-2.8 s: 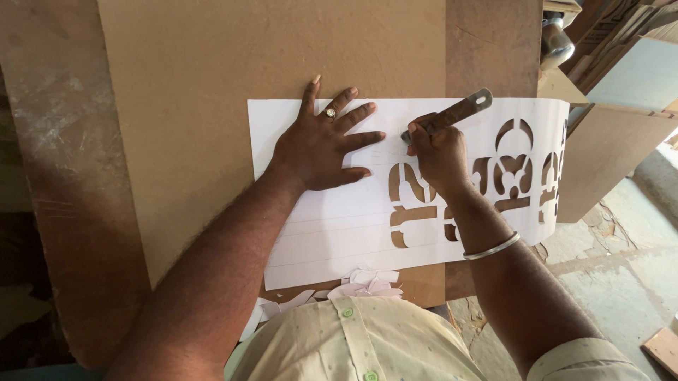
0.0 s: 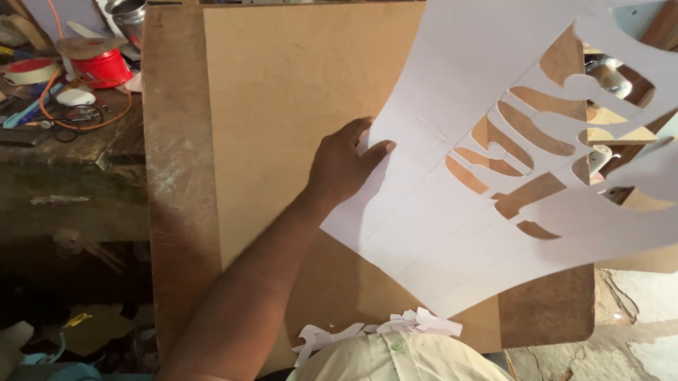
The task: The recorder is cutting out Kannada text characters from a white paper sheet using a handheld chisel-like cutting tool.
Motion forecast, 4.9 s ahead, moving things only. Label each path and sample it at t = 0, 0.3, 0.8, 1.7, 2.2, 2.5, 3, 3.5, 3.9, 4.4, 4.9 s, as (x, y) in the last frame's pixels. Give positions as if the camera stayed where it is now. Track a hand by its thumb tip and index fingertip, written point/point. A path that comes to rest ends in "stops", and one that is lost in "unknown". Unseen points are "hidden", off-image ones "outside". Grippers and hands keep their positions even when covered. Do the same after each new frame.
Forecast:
white paper stencil sheet: (493, 159) (492, 153) (459, 147) (458, 193) (459, 193) (457, 194) (457, 194) (459, 193) (461, 194) (452, 170) (448, 167)
flat metal cutting blade: hidden hidden (470, 166) (448, 178) (444, 170) (440, 174) (437, 179) (436, 185) (435, 194) (456, 183) (452, 178)
left hand: (391, 145)/(371, 121) (385, 179)/(376, 186) (388, 210)/(379, 185) (383, 216)/(380, 195) (380, 217)/(379, 196) (380, 216)/(378, 195) (380, 215)/(377, 195) (380, 215)/(377, 195) (381, 216)/(377, 194) (386, 217)/(379, 196) (393, 223)/(387, 199)

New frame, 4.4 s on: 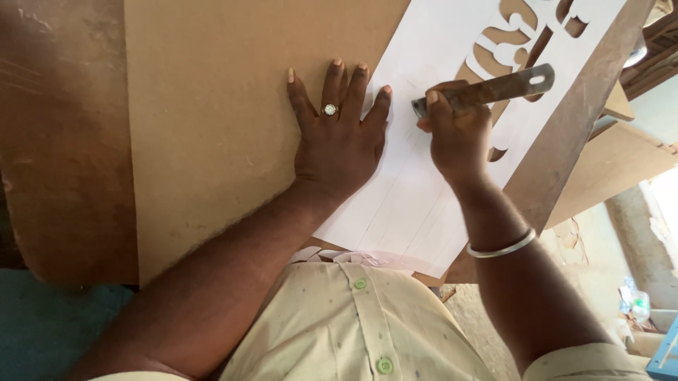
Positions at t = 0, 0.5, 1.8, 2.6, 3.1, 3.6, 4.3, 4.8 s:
white paper stencil sheet: (498, 69) (493, 64) (499, 97) (484, 82) (478, 86) (476, 80) (484, 90) (485, 64)
flat metal cutting blade: (484, 92) (482, 84) (467, 93) (470, 109) (474, 118) (477, 121) (493, 169) (484, 159)
left hand: (384, 120)/(382, 89) (391, 131)/(392, 95) (393, 133)/(393, 97) (394, 134)/(409, 97) (376, 126)/(382, 109) (393, 137)/(405, 103) (391, 139)/(387, 107) (395, 157)/(386, 104)
right hand: (432, 96)/(426, 98) (433, 84)/(426, 90) (424, 108)/(423, 118) (419, 119)/(414, 117) (423, 116)/(420, 116) (432, 115)/(426, 114) (455, 144)/(452, 134) (467, 114)/(464, 111)

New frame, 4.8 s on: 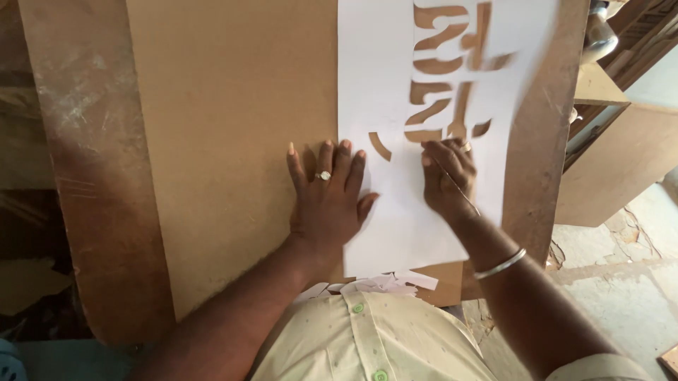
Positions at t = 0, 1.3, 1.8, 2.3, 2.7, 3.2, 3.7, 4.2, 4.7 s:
flat metal cutting blade: (456, 185) (476, 122) (475, 110) (469, 112) (467, 119) (464, 123) (484, 120) (480, 119) (478, 111)
left hand: (374, 196)/(358, 152) (396, 207)/(403, 125) stops
right hand: (431, 148)/(428, 147) (441, 123)/(435, 126) (438, 117)/(434, 123) (431, 122)/(428, 129) (429, 129)/(423, 134) (431, 138)/(424, 142) (444, 122)/(439, 126) (442, 120)/(437, 123) (438, 120)/(436, 126)

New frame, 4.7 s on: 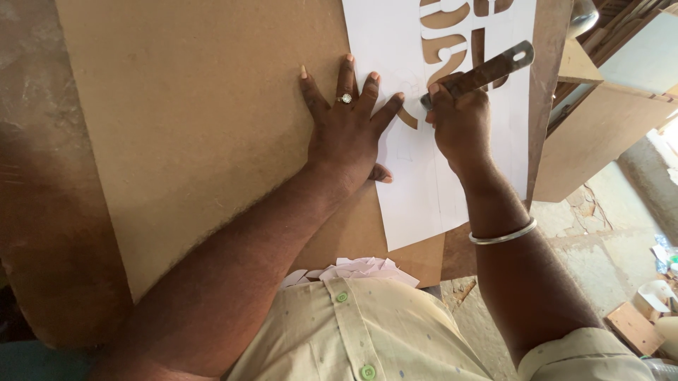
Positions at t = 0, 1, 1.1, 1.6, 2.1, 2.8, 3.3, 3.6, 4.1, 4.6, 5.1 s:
white paper stencil sheet: (441, 66) (440, 70) (441, 70) (445, 70) (444, 70) (448, 72) (439, 93) stops
flat metal cutting blade: (478, 77) (473, 89) (472, 90) (480, 99) (483, 108) (499, 121) (480, 131) (469, 135) (474, 126) (474, 114) (466, 116)
left hand: (388, 185)/(400, 95) (389, 186)/(399, 96) (388, 185)/(399, 96) (389, 183)/(402, 95) (410, 118)/(397, 103) (417, 99)/(413, 89) (392, 164)/(381, 131) (392, 177)/(383, 124) (391, 187)/(382, 122) stops
right hand: (435, 87)/(432, 94) (433, 105)/(428, 110) (432, 107)/(428, 112) (434, 109)/(430, 122) (439, 104)/(430, 103) (455, 106)/(448, 103) (436, 120)/(431, 117) (426, 130)/(418, 137) (429, 121)/(421, 126) (428, 116)/(417, 131) (422, 122)/(418, 130)

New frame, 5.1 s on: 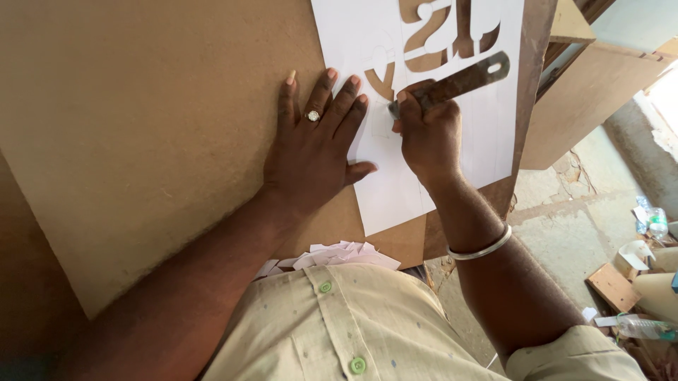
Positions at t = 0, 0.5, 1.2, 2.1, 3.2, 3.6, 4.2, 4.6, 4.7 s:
flat metal cutting blade: (450, 87) (450, 84) (443, 80) (451, 92) (462, 114) (451, 104) (448, 93) (441, 101) (441, 101)
left hand: (373, 170)/(360, 96) (373, 170)/(361, 97) (373, 170)/(362, 98) (372, 170)/(359, 98) (370, 165)/(359, 117) (377, 188)/(360, 118) stops
right hand: (405, 95)/(400, 104) (402, 85)/(391, 99) (401, 89)/(393, 93) (405, 93)/(397, 101) (415, 107)/(410, 105) (403, 103)/(398, 107) (401, 102)/(397, 108) (398, 112)/(395, 118) (397, 114)/(395, 119)

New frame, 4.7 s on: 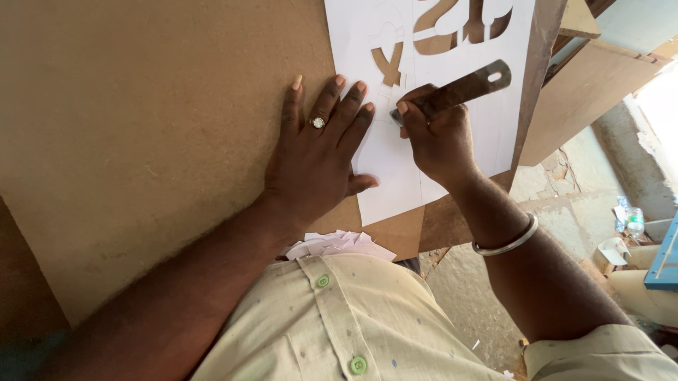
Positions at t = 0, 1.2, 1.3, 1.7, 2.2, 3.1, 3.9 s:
white paper stencil sheet: (428, 64) (427, 61) (427, 61) (428, 65) (427, 68) (427, 67) (422, 96)
flat metal cutting blade: (452, 93) (449, 94) (449, 94) (449, 87) (441, 92) (432, 98) (454, 155)
left hand: (378, 185)/(366, 105) (377, 187)/(363, 107) (376, 187)/(364, 108) (377, 187)/(364, 109) (374, 188)/(363, 108) (375, 190)/(363, 110) (364, 217)/(361, 146)
right hand: (406, 104)/(402, 110) (396, 93)/(390, 101) (396, 93)/(390, 100) (398, 91)/(387, 109) (391, 101)/(388, 105) (385, 114)/(385, 122) (404, 154)/(399, 147)

